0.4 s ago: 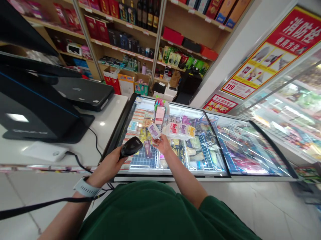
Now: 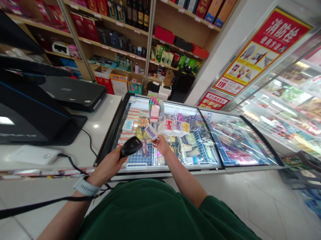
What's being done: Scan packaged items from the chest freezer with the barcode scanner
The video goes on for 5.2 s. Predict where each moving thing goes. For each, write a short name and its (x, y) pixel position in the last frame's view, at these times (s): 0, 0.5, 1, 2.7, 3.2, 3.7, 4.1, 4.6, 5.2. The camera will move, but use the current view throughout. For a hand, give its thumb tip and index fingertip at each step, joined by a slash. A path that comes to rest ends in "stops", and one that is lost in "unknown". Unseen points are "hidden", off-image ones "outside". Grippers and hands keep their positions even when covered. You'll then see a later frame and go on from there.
black handheld barcode scanner: (131, 147) (131, 147) (132, 148) (109, 152) (96, 153) (109, 147) (118, 145) (129, 144) (132, 144)
small packet with purple label: (151, 133) (150, 134) (149, 135) (161, 141) stops
small packet with blue label: (128, 125) (128, 125) (128, 125) (128, 125) (128, 125) (133, 126) (139, 129) (147, 132) (148, 132)
left hand: (128, 155)/(128, 150) (127, 156)/(127, 151) (128, 157)/(129, 149) (106, 162)/(106, 155) (93, 163)/(92, 162) (105, 156)/(105, 152) (115, 155)/(115, 150) (126, 153)/(125, 149) (128, 153)/(127, 149)
right hand: (158, 135)/(155, 136) (158, 137)/(154, 139) (158, 138)/(154, 140) (134, 135)/(137, 137) (126, 129)/(131, 129) (136, 129)/(136, 130) (145, 131)/(145, 131) (154, 134)/(153, 134) (155, 135)/(155, 134)

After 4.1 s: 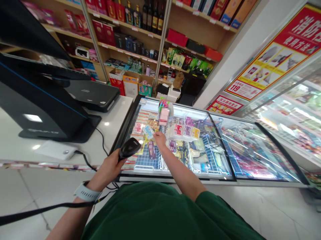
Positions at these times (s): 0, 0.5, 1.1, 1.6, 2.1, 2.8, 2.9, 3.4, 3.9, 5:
black handheld barcode scanner: (129, 148) (140, 148) (142, 148) (142, 148) (143, 149) (142, 149) (143, 150) (143, 148) (143, 148) (117, 154)
small packet with blue label: (148, 131) (156, 135) (157, 136) (157, 136) (157, 136) (156, 135) (156, 136) (172, 146) stops
left hand: (126, 158)/(126, 152) (137, 157)/(135, 152) (139, 157)/(137, 152) (139, 157)/(138, 153) (139, 158)/(138, 153) (139, 159)/(138, 155) (139, 158)/(138, 154) (139, 158)/(138, 153) (140, 157)/(140, 151) (114, 163)/(114, 159)
right hand: (154, 134)/(154, 134) (163, 138)/(162, 138) (164, 139)/(164, 139) (164, 140)/(164, 139) (164, 139)/(164, 139) (163, 140)/(163, 139) (163, 140)/(162, 140) (176, 150)/(176, 152) (177, 151)/(177, 156) (136, 132)/(147, 130)

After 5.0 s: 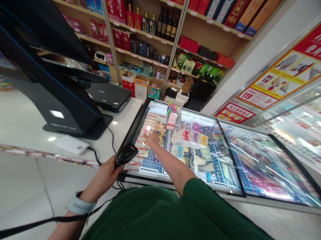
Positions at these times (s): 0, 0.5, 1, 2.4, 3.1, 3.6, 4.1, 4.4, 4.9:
black handheld barcode scanner: (126, 155) (118, 156) (120, 154) (128, 152) (145, 149) (156, 152) (162, 155) stops
small packet with red label: (147, 131) (147, 131) (147, 131) (151, 136) (162, 139) (170, 144) (175, 147) (175, 148) (176, 149)
left hand: (123, 163)/(123, 159) (115, 165)/(114, 162) (117, 164)/(116, 161) (125, 162)/(125, 157) (142, 158)/(142, 151) (151, 160)/(151, 155) (157, 163)/(157, 158) stops
right hand: (144, 134)/(154, 133) (142, 132)/(151, 130) (141, 132)/(150, 129) (156, 140)/(156, 139) (168, 145)/(168, 144) (177, 151)/(177, 150) (181, 154)/(181, 154) (182, 155)/(182, 155) (182, 157)/(182, 156)

